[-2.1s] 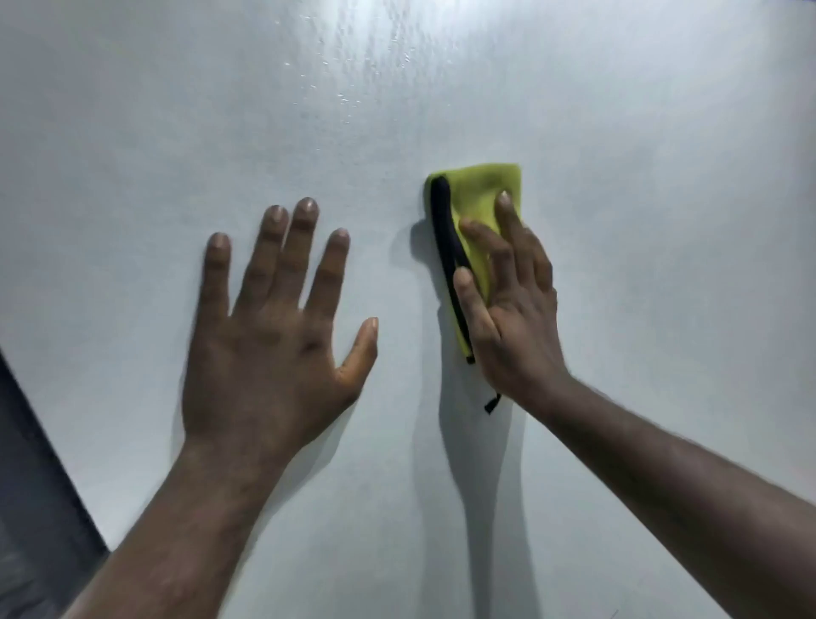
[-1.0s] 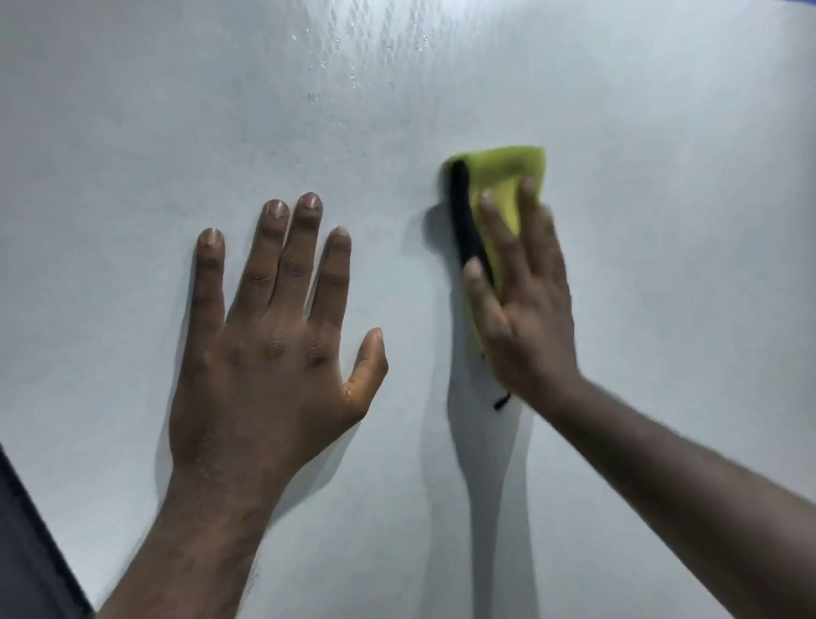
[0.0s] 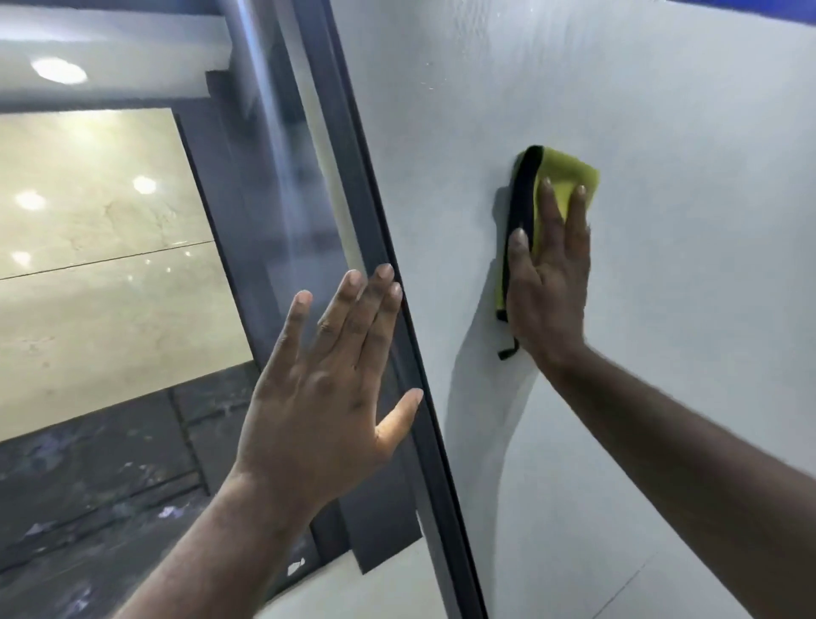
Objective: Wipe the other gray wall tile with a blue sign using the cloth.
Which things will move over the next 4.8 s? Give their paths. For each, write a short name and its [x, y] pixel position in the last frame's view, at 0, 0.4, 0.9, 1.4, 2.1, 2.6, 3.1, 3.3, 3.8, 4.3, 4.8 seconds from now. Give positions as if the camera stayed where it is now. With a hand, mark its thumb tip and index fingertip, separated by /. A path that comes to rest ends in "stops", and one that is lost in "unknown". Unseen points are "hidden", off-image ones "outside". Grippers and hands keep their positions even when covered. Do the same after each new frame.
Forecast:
yellow-green cloth with black trim: [543, 227] [488, 238] [462, 387] [541, 413] [600, 371] [687, 326] [684, 319] [717, 319] [728, 282] [738, 300] [755, 284]
left hand: [406, 387]/[381, 289] [382, 413]/[354, 309] [393, 408]/[369, 328] [428, 411]/[409, 335] [532, 389]/[522, 308] [590, 363]/[585, 290] [620, 350]/[618, 282] [634, 342]/[634, 276] [685, 291]/[679, 238] [687, 300]/[686, 249] [689, 300]/[678, 251]
right hand: [517, 233]/[545, 184] [460, 243]/[491, 188] [446, 419]/[468, 361] [519, 420]/[550, 374] [594, 377]/[618, 330] [662, 333]/[688, 289] [670, 346]/[687, 293] [691, 330]/[714, 280] [717, 307]/[726, 264] [726, 314]/[740, 274] [738, 295]/[757, 254]

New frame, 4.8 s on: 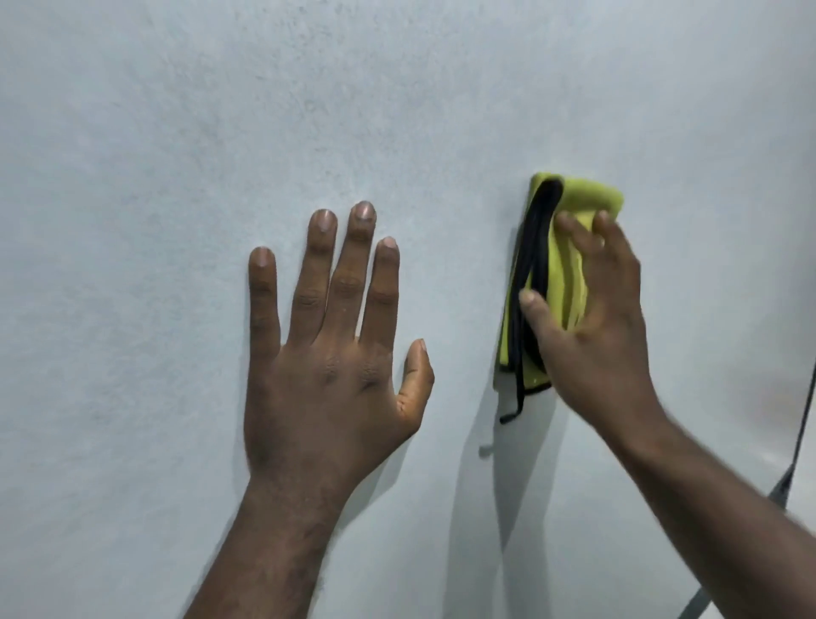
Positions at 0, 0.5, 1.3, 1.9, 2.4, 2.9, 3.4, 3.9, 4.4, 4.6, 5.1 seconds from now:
yellow-green cloth with black trim: [556, 274] [638, 195] [720, 179] [720, 185] [795, 76] [791, 96] [802, 122] outside outside outside outside
left hand: [404, 329]/[369, 232] [520, 229]/[500, 133] [605, 211]/[604, 121] [607, 206]/[602, 116] [694, 131]/[699, 53] [732, 116]/[740, 42] [734, 115]/[740, 42] [746, 105]/[738, 39] [802, 67]/outside [815, 78]/outside [812, 83]/outside
right hand: [529, 294]/[566, 215] [592, 233]/[627, 153] [676, 221]/[713, 151] [693, 198]/[732, 129] [755, 98]/[808, 23] [769, 135]/[797, 72] [767, 173]/[803, 83] [793, 140]/outside outside outside outside

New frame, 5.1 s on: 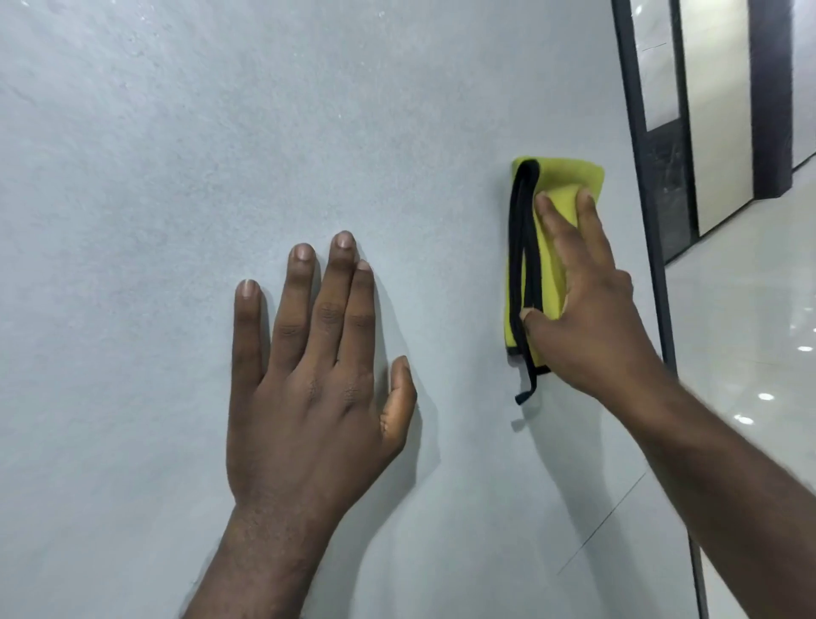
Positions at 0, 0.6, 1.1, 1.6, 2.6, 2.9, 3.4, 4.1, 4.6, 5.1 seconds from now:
yellow-green cloth with black trim: [551, 255] [536, 282] [643, 286] [637, 336] [657, 432] [653, 423] [653, 424] [651, 426] [549, 366] [547, 384]
left hand: [385, 352]/[340, 258] [464, 321]/[439, 235] [554, 297]/[540, 225] [567, 340]/[574, 265] [569, 347]/[573, 270] [570, 344]/[569, 270] [581, 342]/[571, 270] [556, 351]/[557, 293] [386, 391]/[371, 307] [383, 423]/[354, 326]
right hand: [531, 320]/[538, 196] [557, 346]/[551, 239] [607, 344]/[634, 257] [611, 369]/[623, 320] [651, 434]/[691, 421] [644, 418]/[691, 408] unknown

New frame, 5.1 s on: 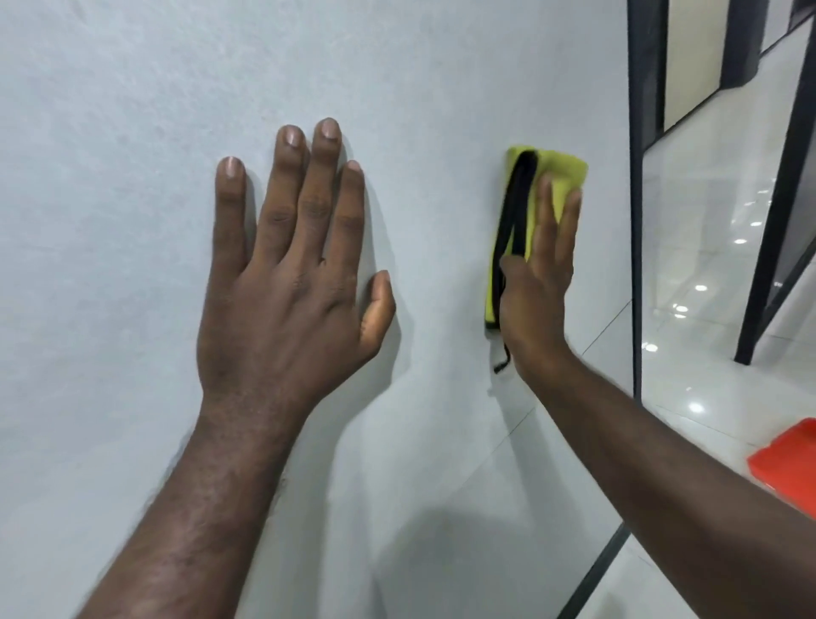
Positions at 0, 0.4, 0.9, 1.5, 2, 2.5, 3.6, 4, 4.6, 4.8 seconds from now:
yellow-green cloth with black trim: [530, 234] [548, 391] [579, 382] [527, 421] [417, 376] [298, 356] [443, 511] [465, 496] [416, 500] [354, 514]
left hand: [375, 261]/[336, 149] [422, 335]/[419, 245] [427, 358]/[435, 284] [425, 356]/[432, 291] [195, 446]/[169, 355] outside [256, 546]/[245, 478] [260, 539]/[242, 479] [241, 556]/[237, 485] outside/[80, 550]
right hand: [511, 270]/[536, 186] [535, 382]/[576, 349] [559, 377]/[603, 345] [515, 439]/[560, 390] [395, 402]/[406, 343] [292, 376]/[302, 301] [439, 495]/[473, 469] [463, 502]/[495, 480] [410, 509]/[448, 470] [349, 533]/[387, 472]

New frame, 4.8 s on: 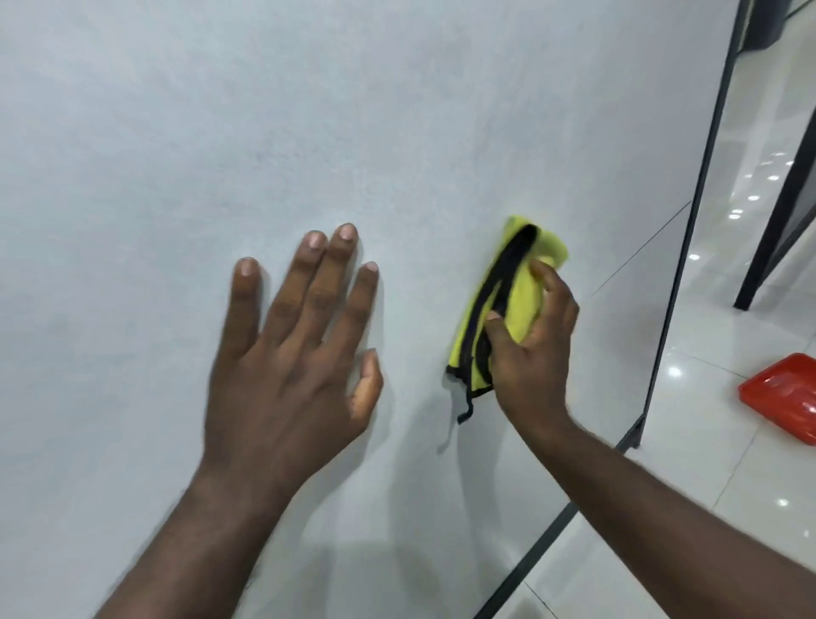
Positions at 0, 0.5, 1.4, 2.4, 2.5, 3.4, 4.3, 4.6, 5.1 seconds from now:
yellow-green cloth with black trim: [505, 304] [395, 247] [250, 253] [453, 408] [466, 411] [424, 450] [120, 369] outside [27, 358]
left hand: [358, 339]/[358, 258] [105, 386]/[34, 282] [108, 396]/[14, 291] [294, 441]/[300, 383] [295, 443]/[301, 384] [285, 454]/[298, 389] outside outside outside
right hand: [499, 319]/[538, 267] [392, 276]/[418, 179] [266, 314]/[253, 241] [449, 416]/[499, 377] [457, 420]/[504, 390] [413, 461]/[469, 418] [136, 415]/[148, 319] outside [1, 395]/[30, 301]

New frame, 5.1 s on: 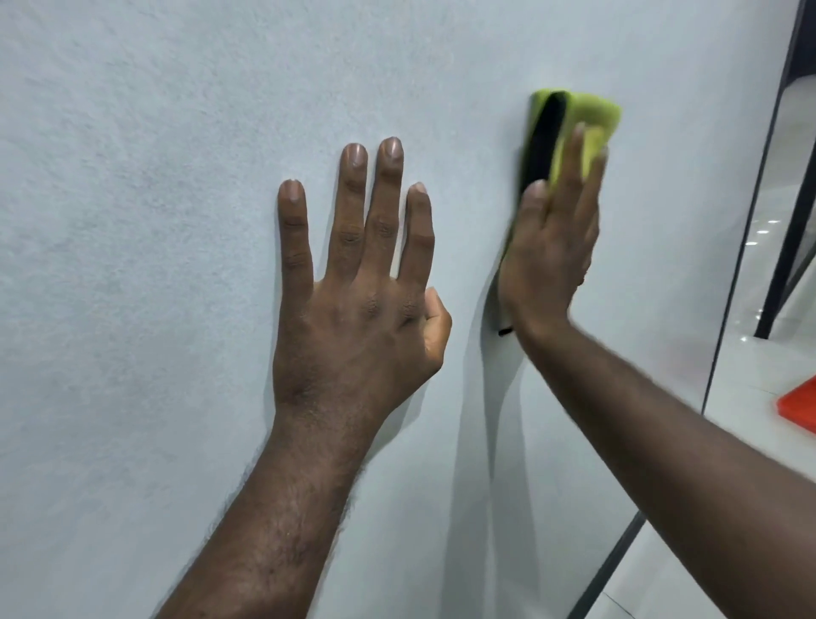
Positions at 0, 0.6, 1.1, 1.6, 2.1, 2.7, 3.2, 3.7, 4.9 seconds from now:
yellow-green cloth with black trim: [561, 172] [589, 214] [573, 270] [562, 389] [576, 396] [533, 409] [554, 429] [504, 347] [421, 270]
left hand: [422, 279]/[411, 172] [460, 301]/[426, 212] [478, 343]/[492, 264] [487, 362]/[503, 288] [484, 361]/[501, 290] [483, 362]/[501, 292] [478, 360]/[495, 293] [387, 360]/[402, 275] [257, 372]/[175, 242]
right hand: [533, 196]/[568, 143] [567, 220]/[593, 182] [552, 293]/[580, 255] [572, 372]/[602, 361] [585, 376]/[606, 374] [521, 410]/[556, 379] [550, 407]/[583, 395] [482, 352]/[525, 309] [394, 278]/[440, 199]

